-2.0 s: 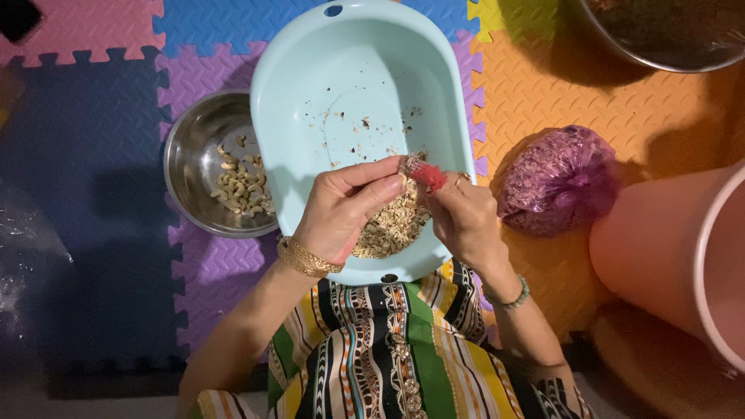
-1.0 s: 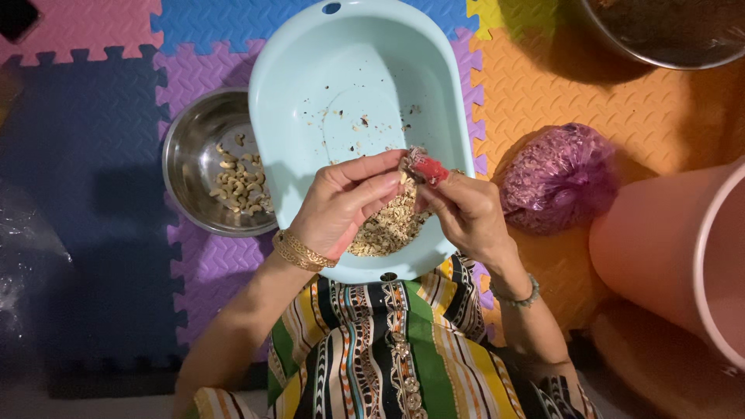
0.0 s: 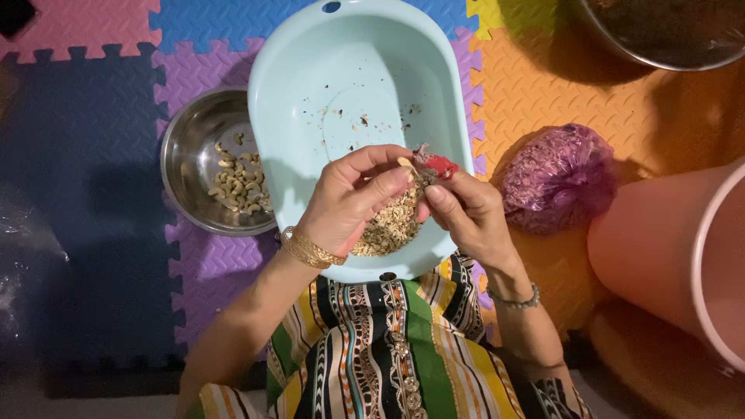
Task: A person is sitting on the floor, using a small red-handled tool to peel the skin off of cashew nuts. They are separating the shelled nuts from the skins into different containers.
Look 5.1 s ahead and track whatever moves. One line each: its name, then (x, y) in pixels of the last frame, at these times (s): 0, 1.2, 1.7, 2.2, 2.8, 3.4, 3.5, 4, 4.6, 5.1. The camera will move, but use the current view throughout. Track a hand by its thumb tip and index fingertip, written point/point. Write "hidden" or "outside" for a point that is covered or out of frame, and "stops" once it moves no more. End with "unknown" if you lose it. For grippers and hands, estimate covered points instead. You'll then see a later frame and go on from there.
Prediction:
cashew nut: (406, 164) (406, 155) (410, 164) (412, 156) (417, 154) (417, 165) (417, 166) (413, 172) (411, 176) (410, 182)
left hand: (407, 172)/(415, 156) (399, 166)/(406, 152) (399, 173)/(408, 160) (404, 168)/(412, 144) (411, 171)/(417, 136) (410, 180)/(416, 143) (411, 181)/(419, 144) (405, 187)/(415, 153) (405, 194)/(415, 153) (407, 195)/(416, 156)
right hand: (431, 189)/(416, 165) (432, 185)/(422, 163) (433, 184)/(426, 166) (429, 188)/(419, 191) (433, 187)/(428, 164) (431, 183)/(424, 171) (429, 184)/(424, 169) (444, 185)/(431, 172) (431, 201)/(425, 196) (429, 194)/(420, 182)

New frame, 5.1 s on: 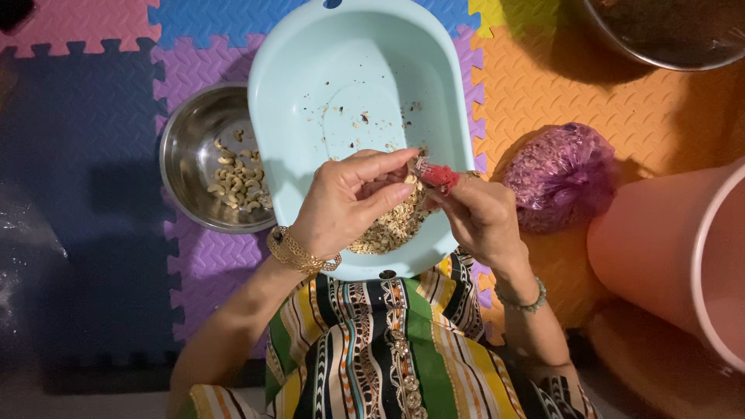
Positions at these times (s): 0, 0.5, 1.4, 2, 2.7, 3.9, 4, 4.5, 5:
small red-handled peeling knife: (431, 179) (432, 178) (436, 180) (435, 178) (429, 179) (437, 173) (447, 167) (440, 178) (433, 175)
cashew nut: (411, 179) (411, 183) (408, 182) (411, 183) (410, 183) (415, 180) (413, 175) (410, 169) (408, 156)
left hand: (408, 193)/(417, 153) (406, 195)/(417, 155) (399, 195)/(414, 157) (406, 196)/(420, 157) (410, 194)/(417, 161) (409, 198)/(424, 157) (408, 195)/(424, 150) (397, 168)/(404, 164) (393, 160)/(406, 144)
right hand: (430, 192)/(421, 180) (428, 191)/(420, 177) (434, 197)/(424, 186) (432, 197)/(423, 184) (434, 194)/(421, 184) (434, 188)/(418, 177) (448, 183)/(430, 163) (446, 193)/(431, 162) (438, 191)/(430, 154)

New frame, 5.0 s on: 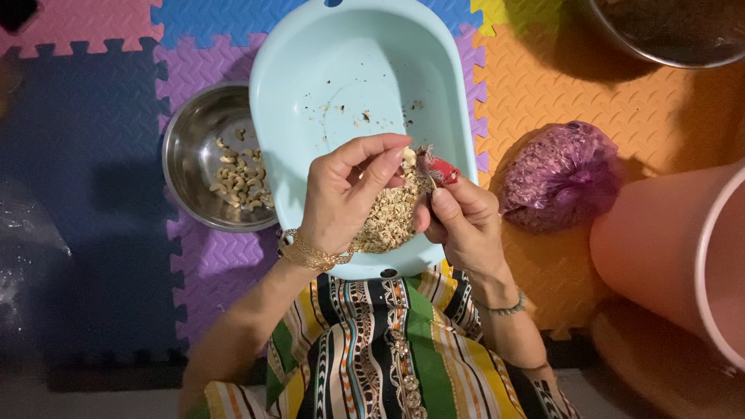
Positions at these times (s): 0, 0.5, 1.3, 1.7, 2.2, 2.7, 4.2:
cashew nut: (409, 156) (411, 160) (422, 168) (415, 163) (407, 162) (397, 161) (412, 173)
left hand: (394, 160)/(407, 144) (401, 167)/(410, 145) (412, 179)/(418, 152) (408, 177)/(416, 151) (393, 171)/(405, 149) (395, 170)/(398, 152) (408, 188)/(412, 157)
right hand: (439, 191)/(431, 154) (436, 192)/(427, 157) (431, 183)/(429, 161) (442, 181)/(438, 148) (433, 195)/(420, 167) (442, 196)/(430, 168) (429, 198)/(415, 175)

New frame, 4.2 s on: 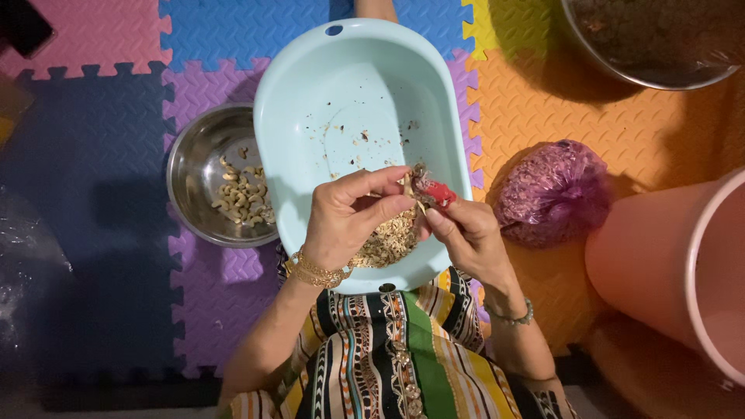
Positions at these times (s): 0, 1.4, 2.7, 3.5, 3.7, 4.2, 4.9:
right hand: (425, 212)/(411, 191) (427, 215)/(412, 200) (437, 207)/(420, 180) (431, 219)/(416, 193) (430, 217)/(417, 188) (438, 213)/(429, 184) (429, 210)/(419, 198)

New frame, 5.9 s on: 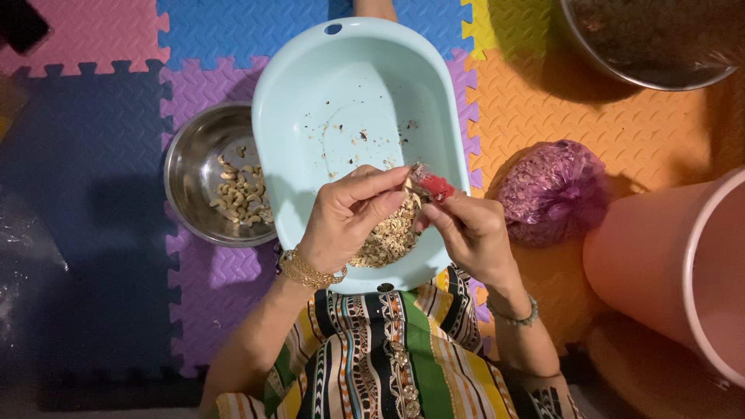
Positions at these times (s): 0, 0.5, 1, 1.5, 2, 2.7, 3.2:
small red-handled peeling knife: (430, 190) (430, 187) (431, 181) (438, 180) (360, 224) (380, 207) (446, 175)
cashew nut: (407, 192) (408, 188) (405, 184) (401, 184) (336, 243) (361, 223) (424, 186)
left hand: (396, 198)/(409, 171) (399, 197)/(410, 170) (396, 195)/(407, 168) (396, 199)/(403, 170) (333, 255)/(336, 240) (346, 232)/(352, 218) (406, 194)/(417, 180)
right hand: (425, 205)/(412, 191) (421, 200)/(412, 190) (426, 194)/(420, 174) (405, 205)/(419, 171) (341, 253)/(344, 223) (366, 228)/(366, 203) (427, 192)/(436, 170)

